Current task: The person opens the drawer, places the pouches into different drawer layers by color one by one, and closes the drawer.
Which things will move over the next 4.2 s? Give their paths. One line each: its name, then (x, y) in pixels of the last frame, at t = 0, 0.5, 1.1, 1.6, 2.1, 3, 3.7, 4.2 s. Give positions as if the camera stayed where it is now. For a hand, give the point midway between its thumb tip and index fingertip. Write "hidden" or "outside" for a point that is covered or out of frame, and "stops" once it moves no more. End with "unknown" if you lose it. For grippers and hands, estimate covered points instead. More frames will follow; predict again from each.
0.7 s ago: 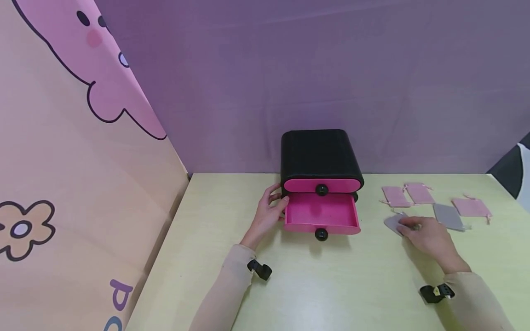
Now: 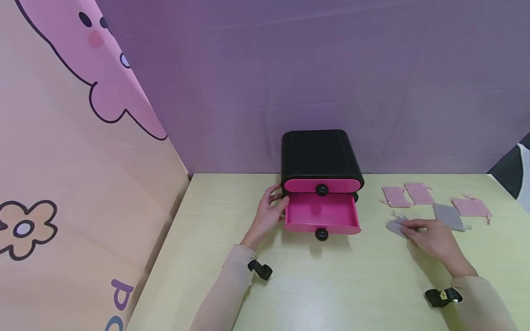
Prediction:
grey drawstring pouch: (398, 226) (399, 226) (397, 224) (396, 223) (392, 221) (385, 219) (377, 215) (368, 213)
right hand: (407, 225) (409, 224) (407, 222) (406, 220) (404, 220) (398, 218) (390, 215) (381, 213)

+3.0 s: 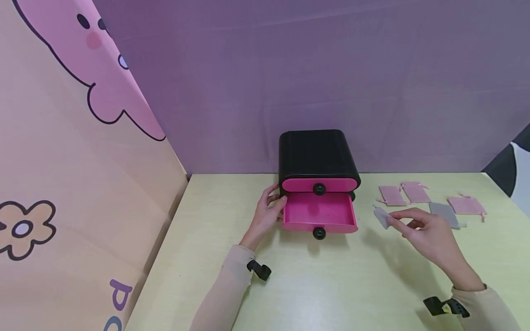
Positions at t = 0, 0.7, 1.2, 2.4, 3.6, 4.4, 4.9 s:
grey drawstring pouch: (382, 217) (374, 213) (365, 212) (342, 211) (327, 212) (322, 213) (321, 212)
right hand: (394, 217) (387, 214) (378, 212) (355, 210) (341, 211) stops

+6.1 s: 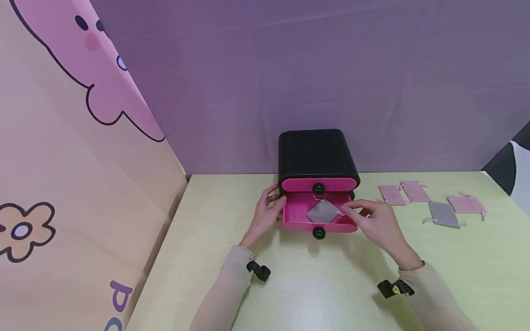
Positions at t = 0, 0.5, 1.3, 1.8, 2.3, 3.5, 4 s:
right hand: (350, 207) (355, 205) (366, 208) (374, 212) (381, 213) (401, 213) (408, 214)

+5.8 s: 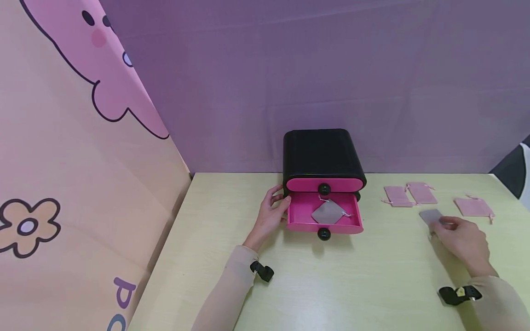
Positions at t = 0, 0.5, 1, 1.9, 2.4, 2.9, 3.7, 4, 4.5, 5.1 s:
grey drawstring pouch: (433, 219) (430, 219) (428, 221) (418, 221) (414, 217) (406, 216) (391, 211) (387, 210) (377, 208) (361, 205)
right hand: (442, 219) (439, 221) (437, 223) (426, 220) (420, 219) (413, 218) (399, 213) (395, 213) (386, 212) (371, 208)

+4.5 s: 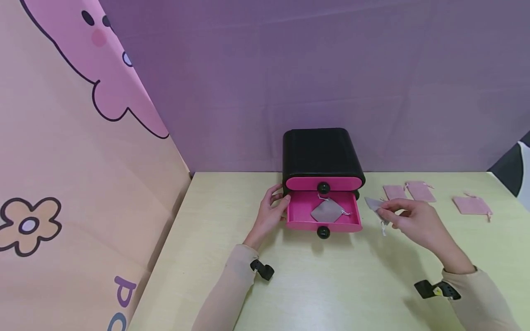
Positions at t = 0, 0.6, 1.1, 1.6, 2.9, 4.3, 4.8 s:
grey drawstring pouch: (376, 207) (360, 203) (345, 204) (337, 203) (325, 203) (329, 199) (329, 199)
right hand: (385, 210) (370, 207) (356, 207) (346, 205) (339, 204) (346, 205) (340, 224)

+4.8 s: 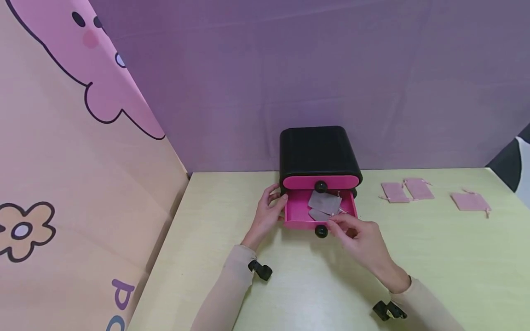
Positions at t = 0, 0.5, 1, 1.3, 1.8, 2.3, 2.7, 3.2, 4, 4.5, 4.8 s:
pink drawer with black knob: (320, 212) (321, 212) (322, 210) (322, 208) (321, 204) (321, 201) stops
right hand: (337, 224) (329, 231) (330, 228) (330, 226) (328, 221) (327, 217) (328, 218) (328, 216) (328, 212) (327, 208) (327, 206)

